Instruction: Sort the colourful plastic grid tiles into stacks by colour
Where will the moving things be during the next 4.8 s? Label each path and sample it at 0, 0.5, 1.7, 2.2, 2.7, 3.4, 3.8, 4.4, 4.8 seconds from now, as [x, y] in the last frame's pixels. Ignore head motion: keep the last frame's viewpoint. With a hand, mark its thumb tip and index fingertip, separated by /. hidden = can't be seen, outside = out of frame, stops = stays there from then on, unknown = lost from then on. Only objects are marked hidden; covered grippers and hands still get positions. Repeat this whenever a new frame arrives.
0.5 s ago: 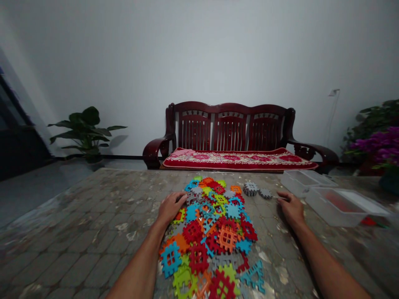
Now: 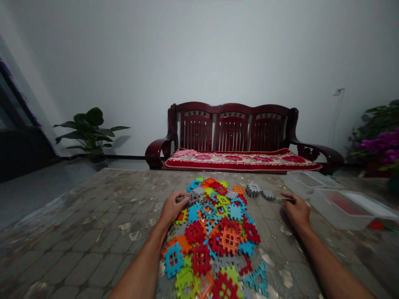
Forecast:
grey grid tile: [231, 195] [231, 196] [258, 187] [265, 190] [268, 192] stops
grey window grid tile: [194, 199] [194, 199] [194, 199] [194, 199] [194, 199] [194, 199] [189, 197] [185, 193] [194, 196]
left hand: [188, 198]/[187, 198] [197, 194]/[195, 189] [182, 195]/[183, 193] [182, 196]/[183, 194] [182, 196]/[183, 194] [182, 196]/[184, 195] [190, 202]/[189, 194] [183, 190]/[185, 193] [190, 195]/[190, 188]
right hand: [286, 201]/[282, 195] [235, 203]/[231, 195] [259, 189]/[256, 179] [264, 189]/[262, 179] [270, 197]/[269, 187] [270, 191]/[268, 184] [239, 201]/[235, 198] [239, 205]/[234, 203] [238, 203]/[232, 201]

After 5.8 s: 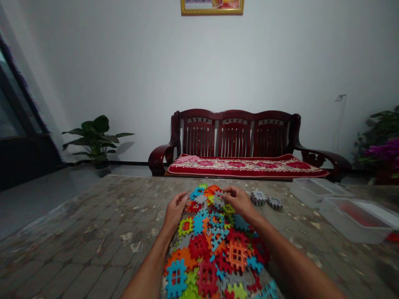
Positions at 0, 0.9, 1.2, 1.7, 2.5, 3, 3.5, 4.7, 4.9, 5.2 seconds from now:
grey window grid tile: [219, 200] [267, 219] [268, 219] [278, 201] [274, 199] stops
left hand: [189, 196]/[188, 194] [188, 203]/[189, 201] stops
right hand: [222, 196]/[222, 194] [273, 227]/[264, 211] [273, 227]/[267, 211] [283, 207]/[280, 193] [279, 203]/[274, 189] [278, 206]/[272, 188] [281, 207]/[266, 189] [202, 202]/[204, 194] [196, 204]/[203, 195] [202, 201]/[204, 192]

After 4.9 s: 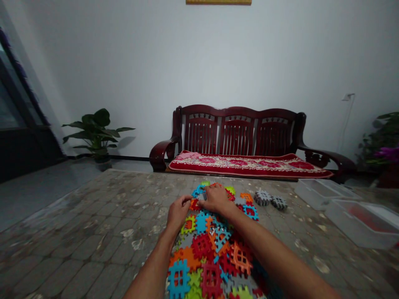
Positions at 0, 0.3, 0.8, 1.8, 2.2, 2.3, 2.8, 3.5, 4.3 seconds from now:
solid grey tile: [203, 195] [205, 193] [262, 190] [263, 192] stops
grey grid tile: hidden hidden hidden hidden hidden hidden [239, 199] [252, 196] [269, 192]
right hand: [198, 202]/[205, 192] [204, 199]/[206, 190] [265, 196]/[259, 181] [270, 200]/[259, 183] [249, 198]/[244, 189] [239, 202]/[237, 192] [241, 206]/[234, 195] unknown

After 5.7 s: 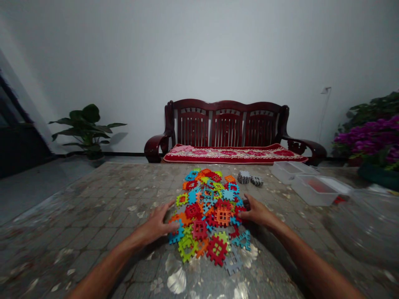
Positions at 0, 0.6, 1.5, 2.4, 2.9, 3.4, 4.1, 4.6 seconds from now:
pile of colourful plastic grid tiles: [211, 214] [214, 216] [214, 207] [213, 200] stops
left hand: [177, 222]/[176, 201] [199, 247]/[193, 208] [208, 233]/[208, 201] [217, 198]/[216, 178] [203, 184]/[201, 173] [191, 183]/[182, 173] [218, 239]/[219, 209] [222, 236]/[224, 216]
right hand: [238, 215]/[237, 200] [234, 214]/[236, 198] [222, 203]/[224, 195] [222, 184]/[223, 180] [220, 179]/[217, 172] [232, 189]/[228, 183] [231, 211]/[233, 210] [229, 209]/[230, 208]

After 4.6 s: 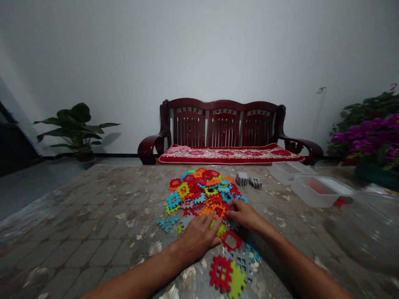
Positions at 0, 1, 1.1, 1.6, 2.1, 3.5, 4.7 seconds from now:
pile of colourful plastic grid tiles: [208, 204] [203, 197] [203, 196] [204, 199] [203, 201] [202, 198] [200, 199]
left hand: [219, 244]/[221, 222] [216, 218]/[222, 216] [214, 207]/[221, 205] [201, 188]/[208, 182] outside/[238, 256] [212, 219]/[217, 218] [195, 177]/[195, 172]
right hand: [227, 214]/[228, 212] [225, 202]/[221, 197] [224, 194]/[219, 189] [224, 186]/[218, 177] [257, 272]/[230, 229] [234, 233]/[235, 233] [209, 173]/[206, 171]

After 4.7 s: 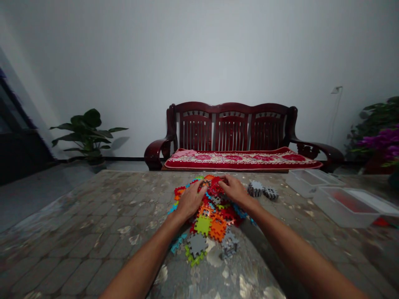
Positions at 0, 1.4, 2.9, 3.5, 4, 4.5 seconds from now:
grey grid tile: hidden [256, 199] [257, 184] stops
left hand: [205, 187]/[204, 181] [174, 190]/[175, 188] [166, 192]/[169, 190] stops
right hand: [220, 182]/[216, 179] [260, 204]/[252, 199] [262, 191]/[256, 174] [260, 190]/[253, 174] [239, 200]/[234, 189] [234, 201]/[227, 183]

